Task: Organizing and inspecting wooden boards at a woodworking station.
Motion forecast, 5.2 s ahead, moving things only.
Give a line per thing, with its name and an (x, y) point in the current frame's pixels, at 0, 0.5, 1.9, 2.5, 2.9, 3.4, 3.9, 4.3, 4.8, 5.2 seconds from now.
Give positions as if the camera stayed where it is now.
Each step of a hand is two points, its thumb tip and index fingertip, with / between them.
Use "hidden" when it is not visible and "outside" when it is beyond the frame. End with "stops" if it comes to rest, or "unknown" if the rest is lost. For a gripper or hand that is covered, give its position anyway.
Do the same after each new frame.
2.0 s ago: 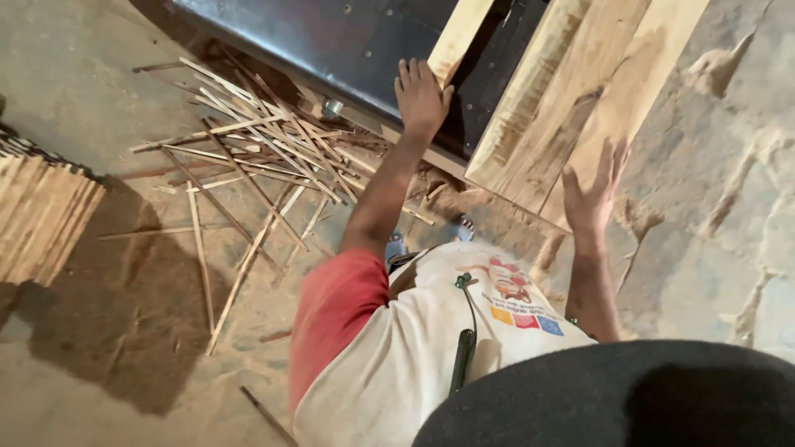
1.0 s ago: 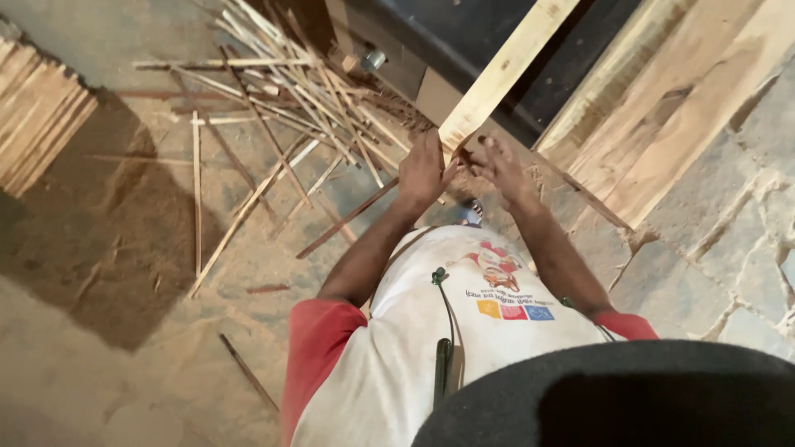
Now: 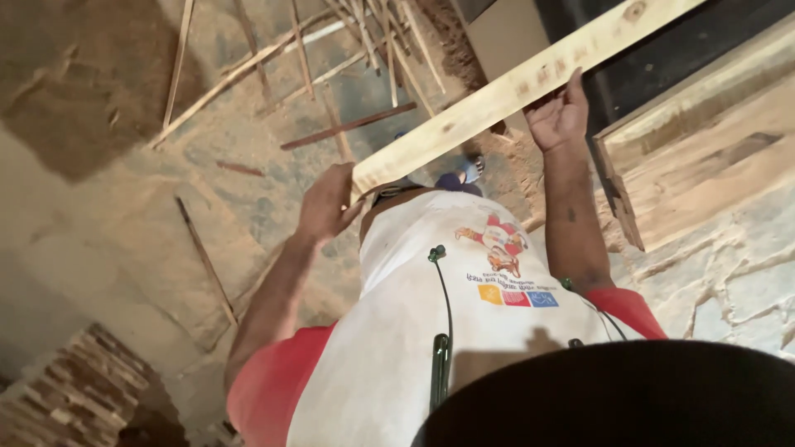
narrow pale yellow board: (534, 81) (544, 65) outside outside outside stops
narrow tan board with dark knot: hidden hidden hidden outside outside outside outside outside (768, 26) (784, 18)
left hand: (368, 197)/(356, 170) (318, 180)/(308, 166) (588, 102)/(575, 110) (613, 79)/(577, 82) (629, 58)/(604, 52) outside (592, 62)/(570, 25) (558, 97)/(539, 64) (479, 134)/(457, 105) (447, 159)/(438, 133)
right hand: (580, 68)/(553, 59) (580, 65)/(548, 67) (603, 158)/(620, 134) (703, 177)/(747, 170) (692, 172)/(738, 163) (685, 184)/(724, 172) (612, 162)/(640, 138) (566, 130)/(562, 111) (613, 61)/(590, 57) (656, 50)/(594, 31)

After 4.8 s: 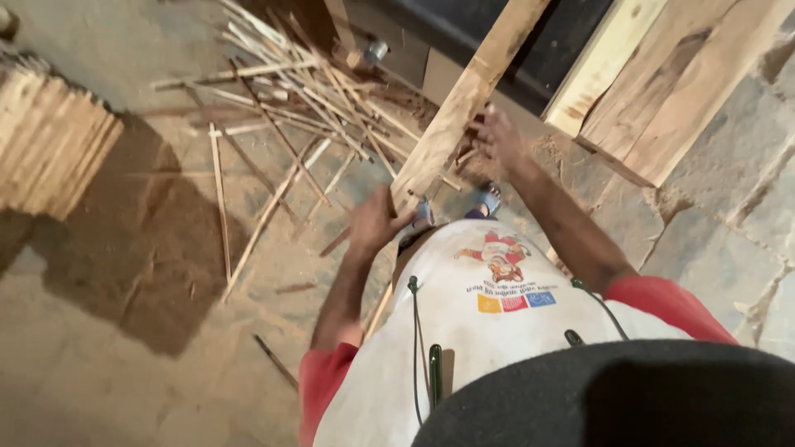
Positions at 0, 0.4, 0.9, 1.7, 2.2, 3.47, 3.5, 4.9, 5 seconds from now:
narrow tan board with dark knot: (472, 97) (455, 115) (504, 90) (775, 25) (786, 4) (743, 45) (743, 44) (703, 96) (703, 96)
wide cream board with wavy edge: hidden hidden hidden hidden hidden outside outside (484, 70) (474, 81)
left hand: (414, 215)/(387, 203) (389, 250)/(369, 237) (357, 259)/(344, 256) (611, 164)/(601, 167) (624, 160)/(614, 157) (619, 201)/(627, 127) (620, 198)/(628, 126) (445, 185)/(403, 126) (433, 197)/(394, 139)
right hand: (491, 109)/(484, 108) (515, 86)/(465, 96) (521, 107)/(483, 111) (684, 27)/(725, 12) (650, 39)/outside (689, 52)/(733, 20) (686, 59)/(723, 32) (472, 174)/(481, 145) (461, 160)/(470, 138)

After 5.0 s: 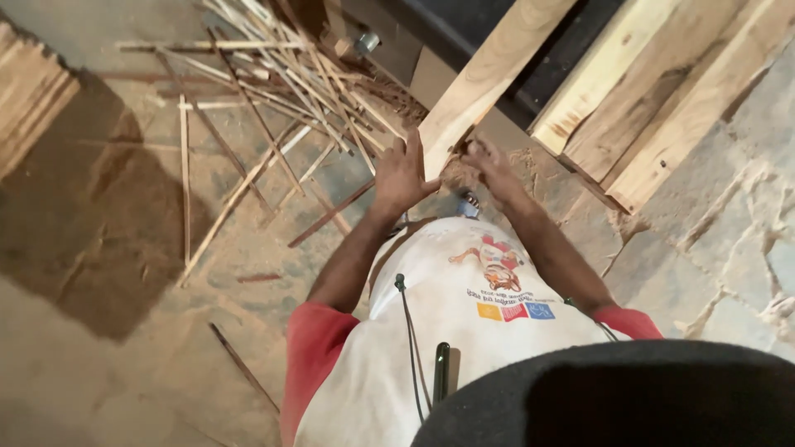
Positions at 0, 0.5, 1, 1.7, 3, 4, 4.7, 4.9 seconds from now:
wide cream board with wavy edge: (494, 77) (448, 108) (449, 102) (604, 57) (739, 17) (746, 53) stops
left hand: (440, 185)/(409, 125) (380, 241)/(350, 192) (330, 258)/(301, 241) (331, 230)/(326, 218) (563, 149)/(561, 154) (558, 141)/(552, 159) (581, 143)/(573, 135) (572, 115)/(564, 110)
right hand: (468, 153)/(476, 134) (478, 102)/(461, 101) (488, 94)/(449, 106) (623, 79)/(579, 56) (667, 74)/(710, 64) (672, 73)/(713, 59) (666, 88)/(731, 69) (661, 102)/(727, 74)

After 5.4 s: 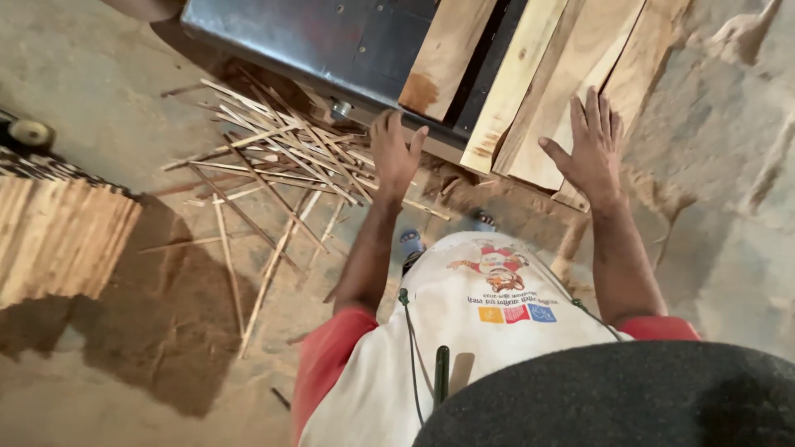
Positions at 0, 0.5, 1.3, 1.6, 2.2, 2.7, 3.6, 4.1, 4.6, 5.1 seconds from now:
wide board with brown-stained end: (447, 52) (433, 80) (405, 125) (412, 129) (366, 183) (339, 264) (293, 240) (386, 159) (424, 143) (435, 128)
left hand: (425, 128)/(401, 110) (398, 140)/(395, 137) (374, 224)/(376, 217) (363, 252)/(365, 244) (307, 352)/(299, 336) (322, 408)/(309, 404) (293, 325)/(287, 300) (282, 300)/(256, 277) (285, 315)/(278, 284) (292, 318)/(284, 291)
right hand: (540, 141)/(576, 97) (545, 142)/(574, 94) (442, 164)/(456, 142) (455, 141)/(455, 132) (446, 130)/(414, 144) (435, 177)/(417, 188) unknown

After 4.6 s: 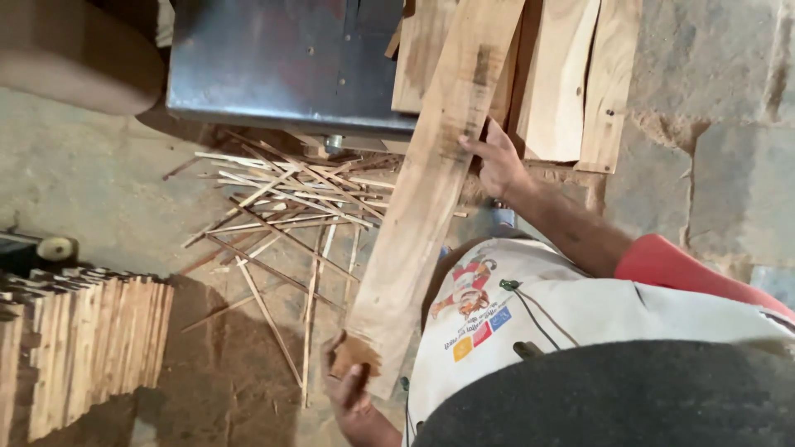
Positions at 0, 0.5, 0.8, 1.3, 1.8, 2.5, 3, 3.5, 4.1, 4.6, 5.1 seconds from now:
wide board with brown-stained end: (441, 149) (445, 128) (511, 109) (587, 99) (592, 93) (629, 81) stops
wide knotty board with damp spots: (420, 52) (420, 52) (420, 52) (420, 52) (420, 52) (427, 148) (475, 113) (584, 70) (577, 44) (610, 61) (627, 50)
left hand: (355, 364)/(338, 334) (362, 363)/(346, 337) (428, 292)/(409, 247) (563, 199)/(533, 152) (463, 196)/(440, 186) (401, 283)/(400, 281) (415, 292)/(413, 285) (458, 152)/(464, 154) (512, 40)/(513, 53) (567, 61)/(544, 70) (576, 77)/(556, 76)
right hand: (462, 140)/(460, 109) (455, 143)/(459, 107) (521, 56)/(540, 28) (591, 51)/(606, 32) (599, 42)/(627, 3) (607, 27)/outside (592, 29)/outside (565, 14)/outside outside (614, 20)/outside (642, 13)/outside

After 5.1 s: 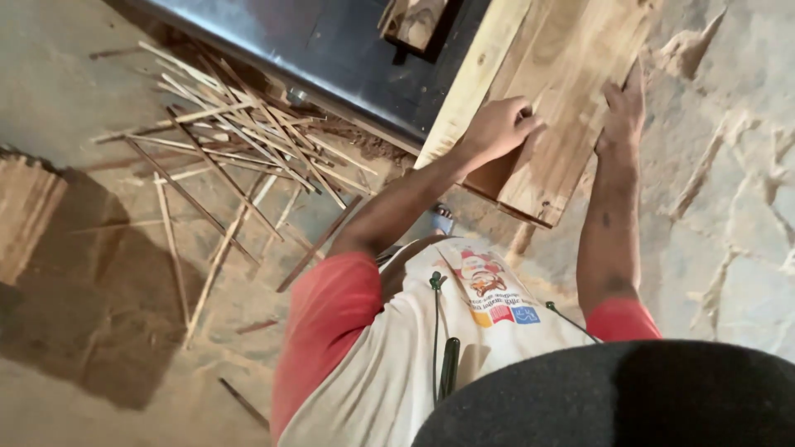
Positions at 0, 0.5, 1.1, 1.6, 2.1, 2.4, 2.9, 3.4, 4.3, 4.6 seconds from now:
wide knotty board with damp spots: (584, 99) (592, 70) stops
board with dark brown and grey streak: (420, 21) (405, 22) (394, 66) (388, 92) (400, 118) (392, 143) (426, 127) (433, 87) (485, 21) (493, 10)
left hand: (538, 115)/(522, 109) (410, 77)/(368, 37) (389, 154)/(358, 120) (373, 204)/(350, 180) (352, 266)/(328, 237) (313, 315)/(284, 281) (275, 315)/(256, 280) (307, 260)/(312, 241) (413, 121)/(420, 130) (423, 90)/(425, 95)
right hand: (602, 82)/(624, 39) (608, 82)/(608, 55) (532, 163)/(549, 116) (418, 144)/(411, 144) (415, 125)/(401, 129) (394, 154)/(381, 157) (405, 163)/(392, 162) (417, 134)/(425, 131) (458, 169)/(454, 156) (541, 126)/(557, 99)

